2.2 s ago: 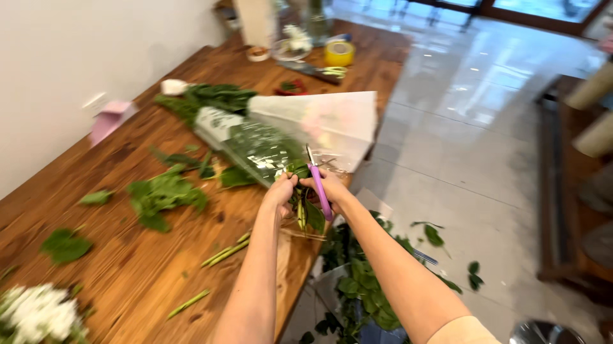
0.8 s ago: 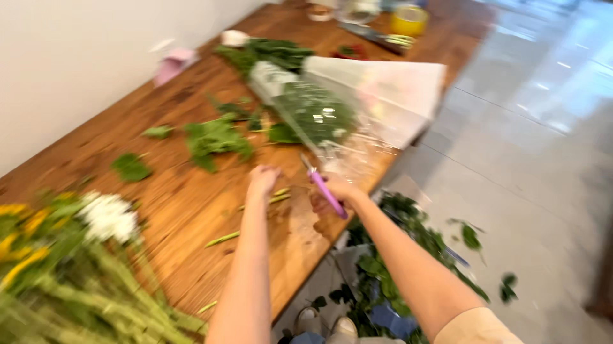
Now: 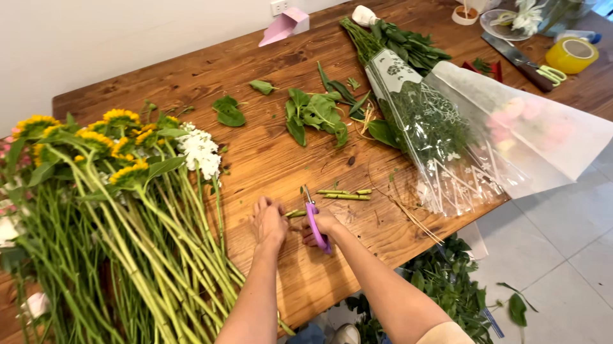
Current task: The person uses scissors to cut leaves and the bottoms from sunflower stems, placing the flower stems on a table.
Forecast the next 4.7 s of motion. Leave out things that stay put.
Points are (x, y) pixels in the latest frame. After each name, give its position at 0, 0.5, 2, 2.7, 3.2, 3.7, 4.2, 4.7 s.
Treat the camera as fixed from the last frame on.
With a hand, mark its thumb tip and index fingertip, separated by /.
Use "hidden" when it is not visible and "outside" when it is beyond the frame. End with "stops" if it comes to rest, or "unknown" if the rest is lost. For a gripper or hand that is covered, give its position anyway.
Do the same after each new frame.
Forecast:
purple-handled scissors: (314, 221) (360, 202) (565, 307) (394, 149) (379, 115) (340, 107) (350, 106) (448, 106)
bunch of large green leaves: (316, 115) (316, 115) (316, 115) (316, 115) (316, 115) (321, 128) (338, 128) (430, 124)
short cut stem piece: (296, 213) (331, 179) hidden hidden hidden hidden hidden hidden
short cut stem piece: (289, 214) (331, 174) hidden hidden hidden hidden hidden hidden
broad round green leaf: (229, 111) (229, 111) (229, 111) (229, 111) (252, 82) (304, 85) hidden hidden
left hand: (286, 221)/(283, 217) (317, 193)/(322, 180) (546, 296)/(535, 274) (290, 106)/(278, 108) (268, 79)/(246, 90) (329, 95)/(309, 105) (338, 87)/(337, 102) (459, 70)/(440, 89)
right hand: (299, 226)/(303, 219) (346, 200)/(347, 200) (556, 290)/(563, 302) (378, 143)/(398, 136) (370, 119)/(387, 107) (327, 106)/(336, 96) (332, 98)/(337, 97) (429, 92)/(434, 89)

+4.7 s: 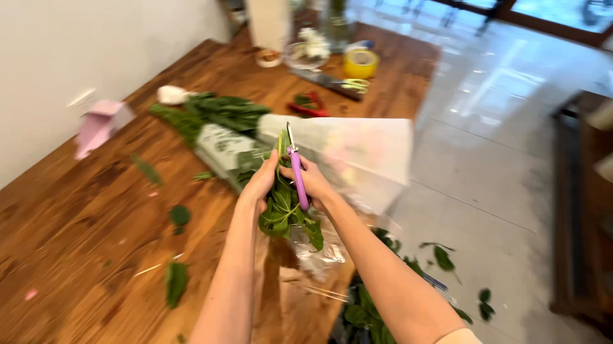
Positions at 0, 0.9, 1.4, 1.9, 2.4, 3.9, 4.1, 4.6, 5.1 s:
purple-handled scissors: (297, 170) (511, 275) (481, 256) (278, 223) (238, 212) (242, 176) (257, 190) (303, 247) (323, 269)
bunch of large green leaves: (285, 203) (449, 277) (413, 302) stops
long narrow leaf: (146, 170) (146, 170) (146, 170) (146, 170) (146, 170) hidden (226, 184) (271, 249) (304, 265)
small dark green leaf: (179, 217) (179, 217) (179, 217) (179, 217) (190, 199) hidden hidden hidden hidden
oblong green leaf: (175, 283) (175, 283) (175, 283) (182, 247) (188, 214) hidden (220, 210) (267, 283) (313, 301)
left hand: (283, 144)/(282, 156) (518, 250)/(494, 252) (480, 218)/(463, 220) (208, 227)/(204, 219) (203, 214)/(199, 216) (236, 182)/(239, 174) (233, 210)/(231, 206) (267, 261)/(261, 255) (309, 274)/(301, 265)
right hand: (270, 169)/(278, 156) (499, 264)/(504, 258) (464, 253)/(471, 248) (260, 231)/(265, 216) (224, 216)/(231, 208) (232, 173)/(241, 168) (245, 195)/(254, 185) (304, 254)/(305, 243) (307, 269)/(312, 266)

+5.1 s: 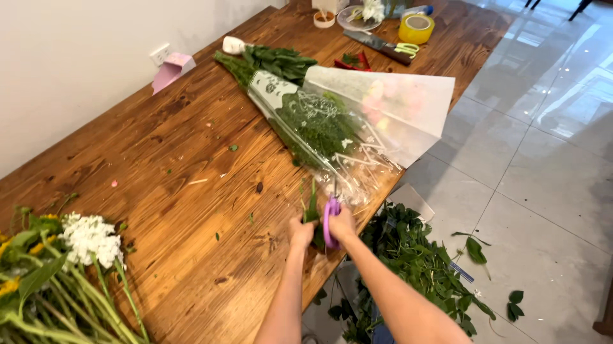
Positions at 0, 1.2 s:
purple-handled scissors: (331, 216) (529, 253)
left hand: (319, 222)/(313, 215) (507, 241)/(468, 210)
right hand: (317, 213)/(322, 213) (506, 242)/(514, 244)

